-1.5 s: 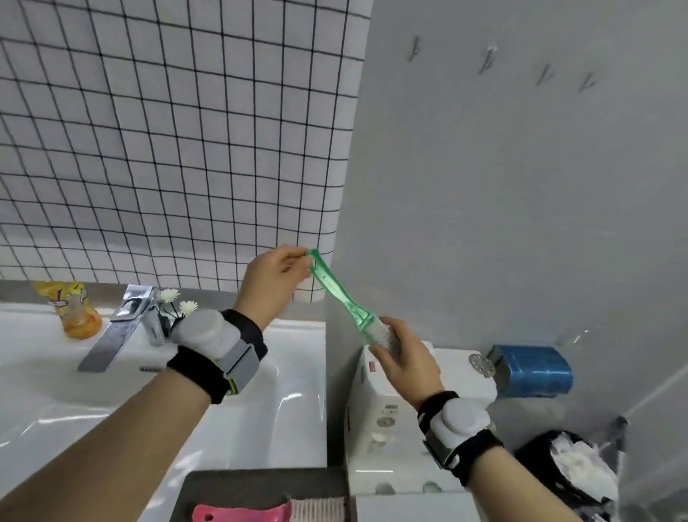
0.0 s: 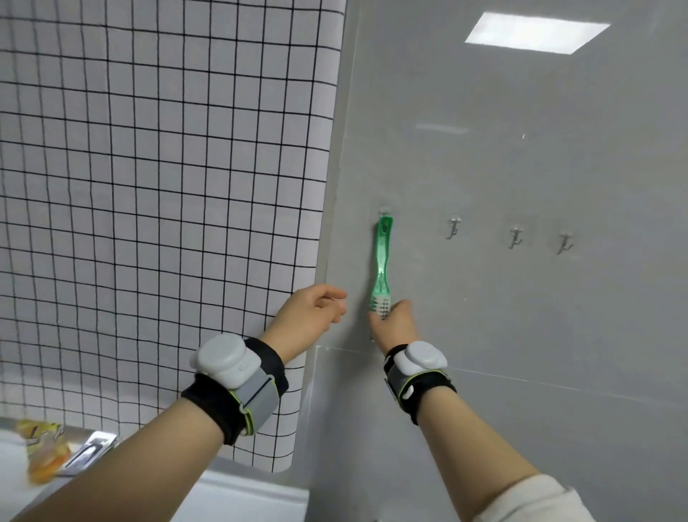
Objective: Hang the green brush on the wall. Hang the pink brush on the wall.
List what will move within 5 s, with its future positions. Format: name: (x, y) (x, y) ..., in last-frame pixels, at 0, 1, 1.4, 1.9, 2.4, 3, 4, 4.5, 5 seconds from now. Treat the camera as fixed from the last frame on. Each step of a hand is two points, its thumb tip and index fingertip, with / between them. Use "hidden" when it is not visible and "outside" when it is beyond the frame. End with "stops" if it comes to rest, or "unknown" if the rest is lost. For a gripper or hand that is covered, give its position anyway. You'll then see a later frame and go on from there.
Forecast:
pink brush: outside outside outside outside outside (429, 317) (460, 286) (452, 288) (447, 285)
left hand: (339, 301)/(349, 293) (225, 454)/(236, 448) outside outside (240, 515)/(242, 510) (428, 372)/(422, 359) (452, 323)/(453, 319) (439, 333)/(437, 326) (436, 332)/(432, 323)
right hand: (372, 312)/(388, 314) (314, 453)/(342, 436) outside outside outside (431, 353)/(425, 353) (461, 307)/(451, 316) (451, 318)/(445, 320) (445, 318)/(446, 322)

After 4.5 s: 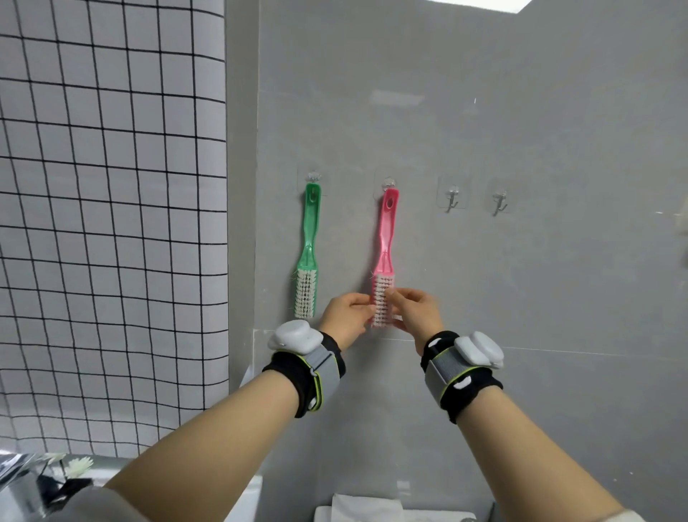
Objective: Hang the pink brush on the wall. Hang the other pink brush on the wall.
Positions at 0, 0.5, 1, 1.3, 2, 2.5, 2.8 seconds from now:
pink brush: (385, 258) (383, 256) (376, 277) stops
left hand: (374, 307)/(374, 299) (373, 306)/(370, 297) (337, 341)/(341, 330) (209, 483)/(223, 469) outside outside (138, 519)/(142, 507)
right hand: (386, 290)/(382, 293) (383, 290)/(386, 294) (375, 345)/(387, 343) (277, 501)/(286, 495) outside outside outside

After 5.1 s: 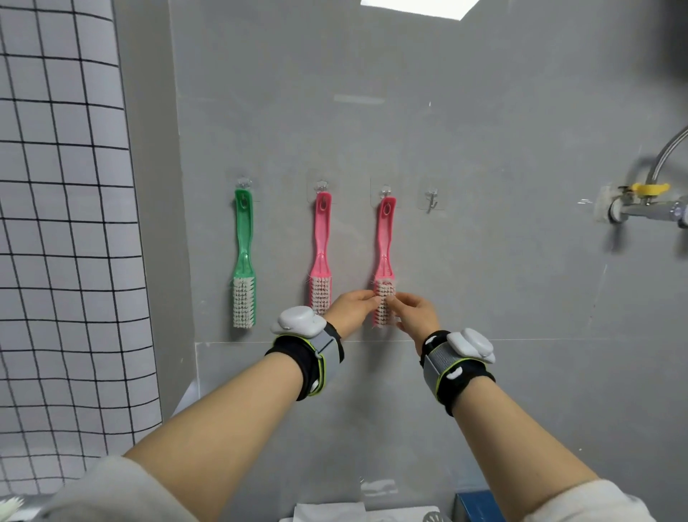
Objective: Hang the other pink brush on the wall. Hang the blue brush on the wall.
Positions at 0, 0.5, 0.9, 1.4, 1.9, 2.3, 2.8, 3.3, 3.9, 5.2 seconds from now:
blue brush: hidden hidden hidden outside outside outside outside outside (245, 505) (442, 271)
left hand: (380, 299)/(376, 293) (356, 313)/(360, 302) (215, 447)/(225, 427) outside outside outside outside outside outside/(232, 517) (440, 299)/(439, 272)
right hand: (386, 297)/(384, 297) (385, 324)/(397, 318) (257, 471)/(274, 452) outside outside outside outside outside outside (453, 287)/(440, 280)

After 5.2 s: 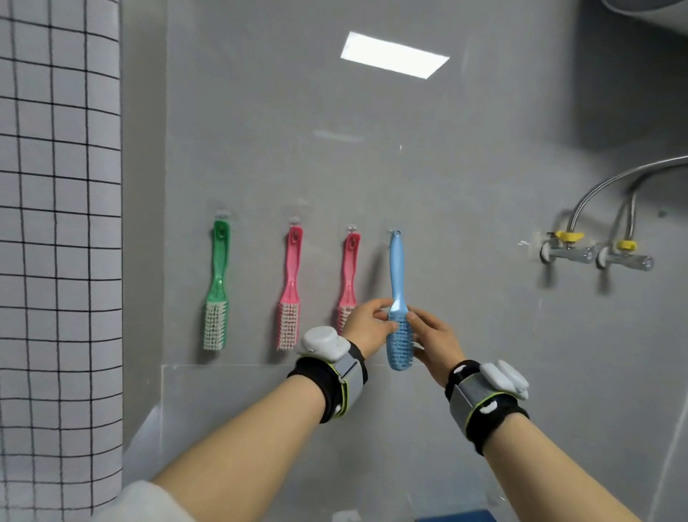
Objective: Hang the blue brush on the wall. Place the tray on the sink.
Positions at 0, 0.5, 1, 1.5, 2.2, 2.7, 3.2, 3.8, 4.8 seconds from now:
blue brush: (398, 300) (401, 302) (392, 306) (386, 303) (379, 310) (379, 310) hidden hidden hidden
left hand: (394, 325)/(394, 301) (398, 326)/(396, 307) (388, 335)/(388, 319) (384, 335)/(387, 326) (325, 412)/(326, 397) outside outside outside outside
right hand: (405, 315)/(395, 308) (411, 317)/(403, 310) (398, 327)/(393, 319) (395, 329)/(397, 325) (373, 419)/(372, 410) outside outside outside outside

